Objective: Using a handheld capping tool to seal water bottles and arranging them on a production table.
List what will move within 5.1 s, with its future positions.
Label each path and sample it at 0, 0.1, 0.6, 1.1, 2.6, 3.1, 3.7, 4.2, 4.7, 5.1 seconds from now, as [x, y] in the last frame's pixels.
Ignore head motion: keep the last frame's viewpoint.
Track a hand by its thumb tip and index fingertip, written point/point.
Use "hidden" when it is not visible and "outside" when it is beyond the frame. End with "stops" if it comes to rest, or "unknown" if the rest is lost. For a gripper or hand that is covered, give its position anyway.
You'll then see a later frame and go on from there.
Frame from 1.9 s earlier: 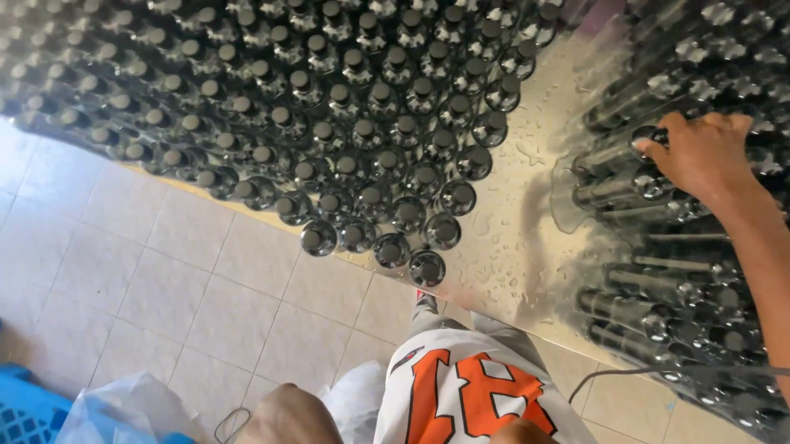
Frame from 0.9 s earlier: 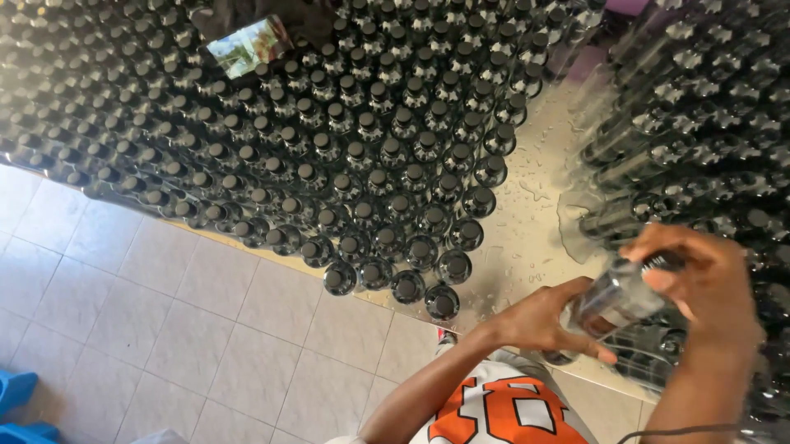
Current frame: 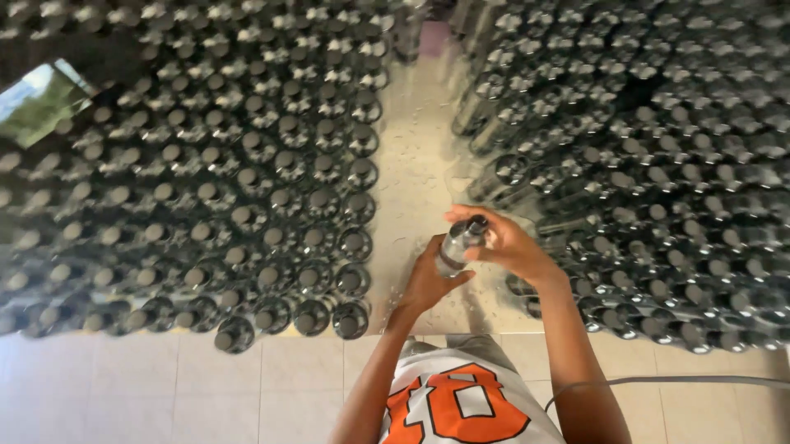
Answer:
clear bottle with black cap: [458, 247] [465, 247] [482, 232] [463, 159] [485, 152] stops
clear bottle with black cap: hidden hidden hidden [609, 197] [445, 268] [443, 276] [443, 276] [442, 283] [445, 286] [448, 294]
left hand: [476, 277]/[457, 239] [479, 274]/[463, 236] [483, 246]/[476, 222] [469, 181]/[457, 150] [471, 295]/[448, 249] [467, 274]/[456, 267] [463, 275]/[454, 266] [449, 277]/[466, 275] [444, 273]/[470, 284] [453, 283]/[469, 294]
right hand: [463, 252]/[450, 210] [466, 264]/[465, 215] [497, 248]/[507, 213] [612, 200]/[626, 176] [456, 229]/[461, 218] [465, 206]/[434, 213] [460, 204]/[435, 209] [450, 235]/[440, 231] [479, 206]/[438, 210] [475, 210]/[432, 213]

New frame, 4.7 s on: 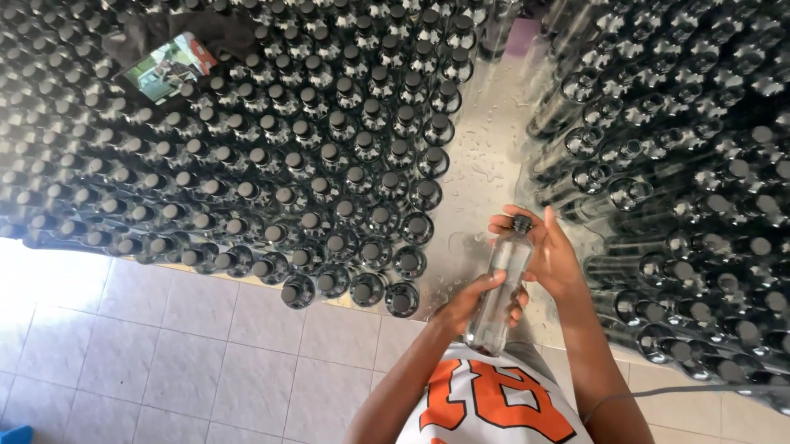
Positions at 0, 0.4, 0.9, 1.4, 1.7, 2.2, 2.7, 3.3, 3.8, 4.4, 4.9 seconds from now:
clear bottle with black cap: [501, 285] [505, 293] [504, 287] [509, 287] [512, 289] [515, 304] [503, 296] [509, 303] [512, 299] [506, 299] [492, 276]
left hand: [504, 271]/[530, 287] [512, 282]/[527, 296] [516, 274]/[523, 285] [526, 288]/[523, 280] [530, 292]/[527, 283] [520, 281]/[538, 307] [523, 296]/[519, 292] [523, 290]/[531, 302] [531, 299]/[528, 299] [524, 298]/[523, 299] [503, 288]/[486, 267]
right hand: [551, 209]/[505, 208] [546, 212]/[500, 210] [536, 212]/[504, 220] [539, 228]/[524, 226] [540, 228]/[530, 231] [568, 226]/[520, 222] [535, 231]/[513, 239] [553, 234]/[530, 242] [556, 230]/[523, 234] [539, 237]/[526, 246] [521, 230]/[513, 237]

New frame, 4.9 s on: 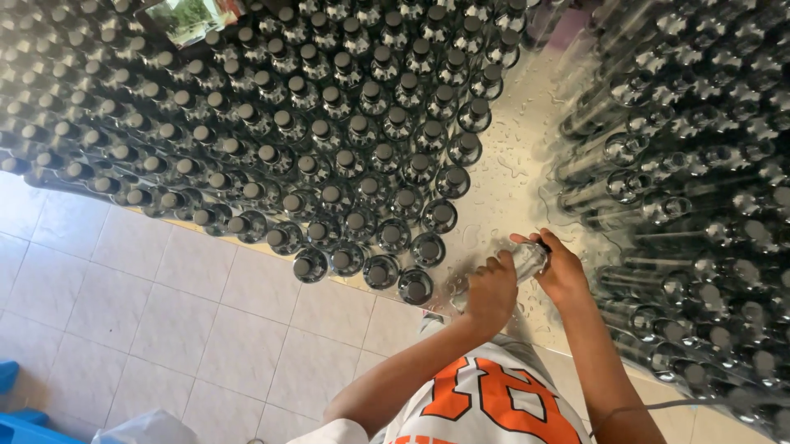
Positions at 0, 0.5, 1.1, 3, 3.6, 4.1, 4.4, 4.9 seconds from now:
clear bottle with black cap: [504, 271] [511, 261] [548, 76] [554, 32] stops
clear bottle with black cap: hidden hidden hidden hidden outside [774, 165] [733, 217] [620, 362]
left hand: [514, 286]/[501, 262] [528, 279]/[508, 239] [511, 308]/[489, 267] [530, 330]/[539, 307] [518, 340]/[516, 313] [518, 352]/[503, 325] [573, 353]/[564, 320] [630, 415]/[622, 323]
right hand: [542, 230]/[532, 235] [539, 234]/[536, 224] [547, 42]/[563, 45] [563, 226]/[559, 228] outside [779, 153]/outside unknown

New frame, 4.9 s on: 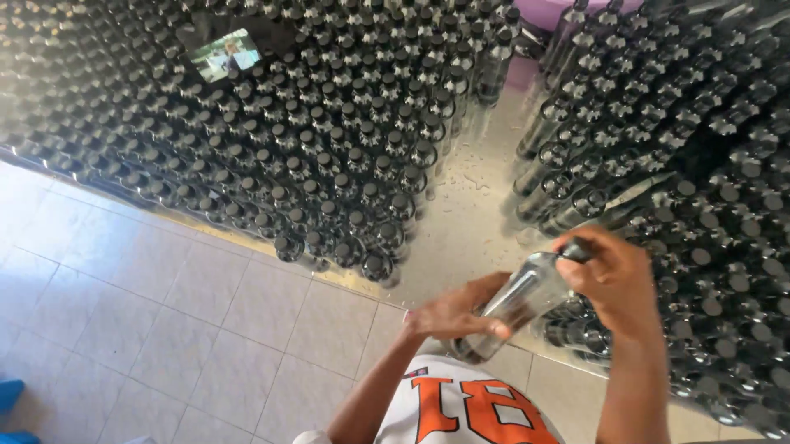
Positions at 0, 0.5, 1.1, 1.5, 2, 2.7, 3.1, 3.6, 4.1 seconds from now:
clear bottle with black cap: [518, 303] [477, 283] [474, 279] [464, 267] [468, 273] [477, 269] [482, 283] stops
left hand: [511, 331]/[525, 275] [491, 288]/[492, 284] [481, 283]/[485, 276] [475, 272]/[480, 263] [470, 284]/[495, 275] [488, 291]/[478, 266] [478, 284]/[495, 287] [486, 294]/[482, 282] [474, 281]/[486, 293]
right hand: [564, 260]/[562, 248] [506, 220]/[480, 225] [510, 219]/[488, 220] [511, 245]/[516, 240] [521, 194]/[476, 195] [511, 214]/[498, 225] [549, 221]/[502, 215] [522, 223]/[497, 228] [532, 225]/[502, 229]

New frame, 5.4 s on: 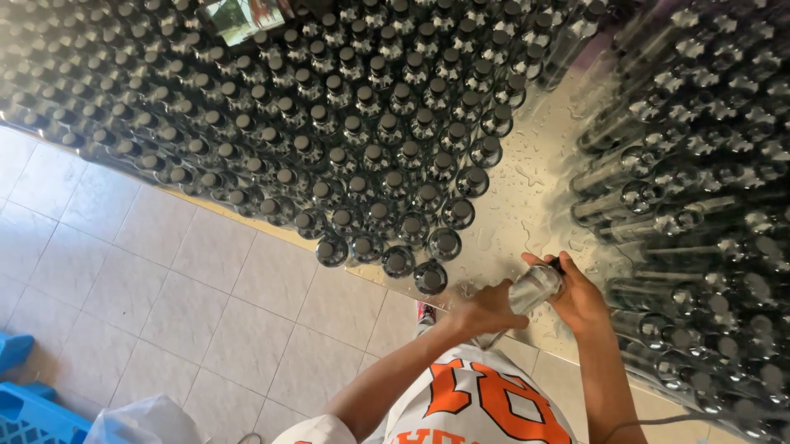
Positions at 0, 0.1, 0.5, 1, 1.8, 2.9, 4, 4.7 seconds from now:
clear bottle with black cap: [521, 297] [524, 293] [517, 287] [540, 250] [572, 60] [558, 68] stops
left hand: [542, 331]/[517, 296] [538, 329]/[515, 292] [512, 294]/[510, 271] [532, 284]/[522, 237] [518, 310]/[512, 268] [521, 315]/[521, 289] [536, 324]/[535, 292] [535, 324]/[538, 300]
right hand: [566, 252]/[548, 259] [565, 251]/[547, 258] [561, 253]/[547, 258] [554, 230]/[564, 216] [549, 81]/[602, 52] [538, 169]/[545, 158] [639, 289]/[658, 278] [653, 314]/[671, 314]

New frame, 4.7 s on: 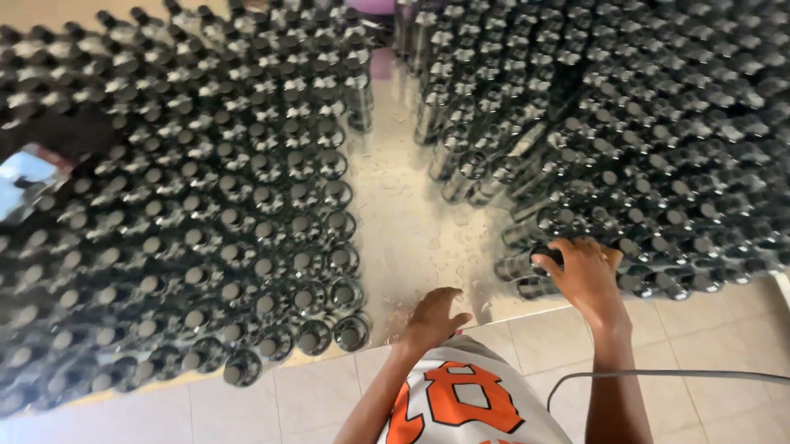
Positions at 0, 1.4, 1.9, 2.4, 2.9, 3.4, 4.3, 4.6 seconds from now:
clear bottle with black cap: hidden hidden [524, 252] [450, 290] [453, 293] [437, 281] [445, 287] [439, 277]
left hand: [467, 314]/[459, 292] [483, 316]/[467, 296] [519, 309]/[495, 236] [463, 289]/[470, 285] [465, 288]/[467, 287] [459, 284]/[454, 271] [460, 286]/[464, 275] [463, 288]/[442, 277]

